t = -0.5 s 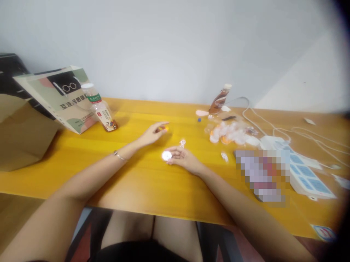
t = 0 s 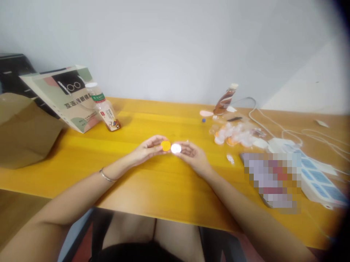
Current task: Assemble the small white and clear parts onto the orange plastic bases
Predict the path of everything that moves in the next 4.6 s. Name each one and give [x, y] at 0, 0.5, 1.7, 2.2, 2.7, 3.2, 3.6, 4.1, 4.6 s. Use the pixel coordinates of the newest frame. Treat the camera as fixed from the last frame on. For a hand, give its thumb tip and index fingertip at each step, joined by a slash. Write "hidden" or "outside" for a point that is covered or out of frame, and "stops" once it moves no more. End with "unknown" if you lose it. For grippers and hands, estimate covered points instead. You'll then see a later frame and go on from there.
white round plastic base: [176, 148] [175, 151] [170, 156] [166, 159] stops
orange round plastic base: [166, 146] [171, 151] [168, 153] [166, 157] stops
small white figure piece: [230, 159] [230, 159] [230, 159] hidden hidden hidden [179, 146] [174, 151] [174, 152]
small white plastic piece: [184, 148] [184, 148] [184, 148] [184, 148] [184, 148] [180, 148] [177, 148] [172, 148] [173, 149]
left hand: [162, 147]/[167, 140] [169, 155]/[174, 147] [168, 159]/[173, 150] [166, 163]/[172, 154] [169, 159]/[173, 150] [177, 149]/[178, 146] [168, 145]/[172, 145] [172, 147]/[175, 144] [173, 147]/[177, 146]
right hand: [176, 155]/[177, 145] [174, 157]/[173, 147] [171, 159]/[171, 152] [203, 143]/[206, 147] [212, 154]/[213, 153] [180, 147]/[180, 145] [180, 145]/[179, 147] [175, 152]/[173, 147] [175, 152]/[173, 149]

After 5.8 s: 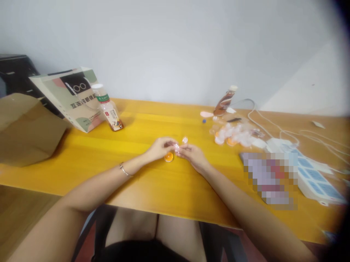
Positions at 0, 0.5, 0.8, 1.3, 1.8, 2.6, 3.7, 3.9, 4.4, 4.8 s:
small white figure piece: [178, 150] [179, 151] [178, 149] [189, 142] [196, 140] [179, 148] [179, 150] [173, 147] [169, 153] [169, 154]
small white plastic piece: [176, 148] [177, 148] [176, 147] [187, 140] [196, 138] [178, 146] [179, 148] [173, 146] [169, 152] [169, 153]
small white and pink piece: [185, 140] [185, 140] [185, 140] hidden hidden [178, 145] [179, 146] [173, 144] [169, 151] [170, 152]
left hand: [176, 148]/[178, 145] [176, 148]/[178, 147] [176, 148]/[177, 146] [176, 146]/[179, 142] [190, 141]/[187, 139] [176, 145]/[181, 143] [179, 147]/[178, 146] [174, 147]/[174, 146] [169, 153]/[170, 153] [170, 155]/[169, 155]
right hand: [178, 150]/[179, 149] [177, 150]/[179, 150] [179, 150]/[180, 149] [188, 144]/[190, 139] [195, 139]/[197, 138] [180, 150]/[180, 144] [180, 149]/[179, 146] [175, 154]/[178, 144] [169, 162]/[170, 155] [169, 161]/[169, 155]

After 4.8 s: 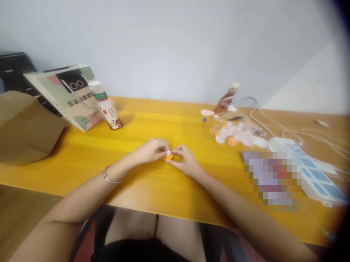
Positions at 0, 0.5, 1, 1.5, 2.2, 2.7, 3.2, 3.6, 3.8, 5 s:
white round plastic base: [168, 159] [169, 159] [172, 153] [174, 152] [172, 155] [174, 155] [173, 155] [174, 154] [175, 153] [178, 151]
orange round plastic base: [168, 156] [169, 156] [171, 151] [174, 148] [173, 152] [174, 151] [173, 152] [174, 151] [175, 149] [178, 147]
small white figure piece: [168, 154] [168, 154] [170, 148] [172, 144] [173, 147] [173, 148] [172, 148] [173, 148] [174, 146] [176, 143]
small white plastic piece: [168, 152] [168, 153] [169, 146] [172, 142] [173, 146] [173, 146] [172, 147] [172, 147] [174, 145] [175, 142]
small white and pink piece: [168, 151] [168, 148] [169, 146] [172, 141] [173, 144] [173, 144] [172, 145] [172, 145] [173, 143] [174, 140]
left hand: [169, 154]/[168, 154] [169, 154]/[168, 155] [171, 155]/[172, 148] [173, 153]/[174, 146] [173, 148]/[178, 141] [172, 147]/[178, 143] [172, 148]/[176, 148] [172, 149]/[177, 144] [172, 156]/[178, 145] [179, 153]/[182, 145]
right hand: [168, 161]/[169, 154] [168, 160]/[169, 154] [171, 157]/[174, 149] [177, 152]/[173, 145] [177, 150]/[171, 149] [173, 156]/[171, 147] [173, 157]/[170, 148] [173, 156]/[171, 147] [175, 155]/[173, 147] [184, 151]/[176, 149]

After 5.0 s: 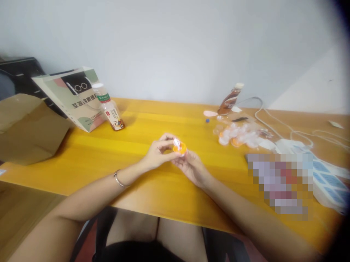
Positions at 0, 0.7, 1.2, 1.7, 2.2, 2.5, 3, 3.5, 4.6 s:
white round plastic base: [180, 153] [187, 159] [187, 158] hidden hidden hidden hidden hidden [182, 156]
orange round plastic base: [180, 148] [186, 155] [186, 154] [189, 151] [193, 150] [193, 151] [190, 148] [187, 150] [181, 152]
small white figure piece: [178, 145] [184, 152] [184, 151] [187, 149] [192, 150] [192, 150] [189, 147] [184, 148] [179, 149]
small white plastic piece: [177, 143] [183, 150] [183, 150] [186, 148] [191, 149] [191, 150] [187, 146] [183, 147] [178, 147]
small white and pink piece: [176, 142] [182, 149] [183, 148] [186, 147] [191, 148] [191, 149] [187, 146] [183, 147] [177, 146]
clear plastic dome: hidden hidden hidden hidden hidden [203, 130] [173, 143] [174, 145] [177, 146]
left hand: [181, 154]/[183, 147] [188, 160]/[189, 150] [187, 160]/[188, 150] [182, 147]/[185, 133] [217, 130]/[227, 125] [201, 132]/[205, 131] [171, 142]/[171, 134] [176, 150]/[176, 140] [175, 151]/[179, 135]
right hand: [186, 153]/[178, 150] [194, 148]/[181, 155] [190, 147]/[183, 155] [191, 143]/[184, 150] [198, 142]/[190, 150] [196, 143]/[190, 150] [196, 142]/[190, 144] [194, 141]/[185, 148] [187, 151]/[183, 148]

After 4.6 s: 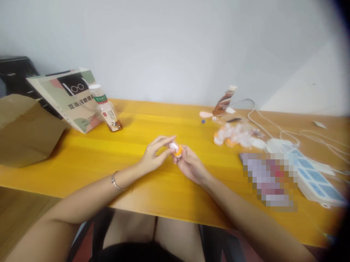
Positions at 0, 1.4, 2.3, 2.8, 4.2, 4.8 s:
left hand: [172, 151]/[175, 136] [172, 151]/[178, 140] [170, 152]/[176, 147] [168, 153]/[174, 148] [172, 153]/[179, 138] [177, 149]/[169, 145]
right hand: [183, 150]/[180, 148] [181, 151]/[181, 151] [178, 155]/[183, 153] [176, 159]/[183, 155] [182, 150]/[181, 153] [175, 158]/[184, 154]

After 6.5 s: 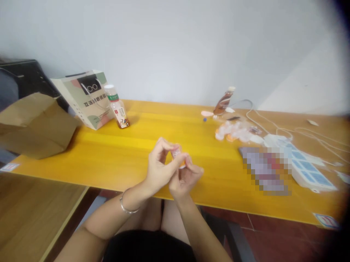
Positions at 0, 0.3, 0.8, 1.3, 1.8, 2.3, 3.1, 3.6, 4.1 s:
white round plastic base: hidden [185, 165] [184, 168] [185, 170] [181, 170] [179, 171] [178, 164] [181, 163] [183, 165]
left hand: [184, 155]/[176, 150] [178, 154]/[174, 149] [177, 160]/[175, 153] [179, 163]/[176, 156] [176, 159]/[171, 148] [173, 159]/[173, 149] [177, 154]/[173, 139] [179, 154]/[174, 139] [183, 155]/[183, 145]
right hand: [174, 166]/[184, 162] [180, 167]/[188, 162] [178, 168]/[187, 164] [179, 171]/[189, 168] [183, 167]/[188, 164] [185, 162]/[177, 161] [186, 156]/[178, 155] [188, 157]/[183, 157] [188, 155]/[179, 154]

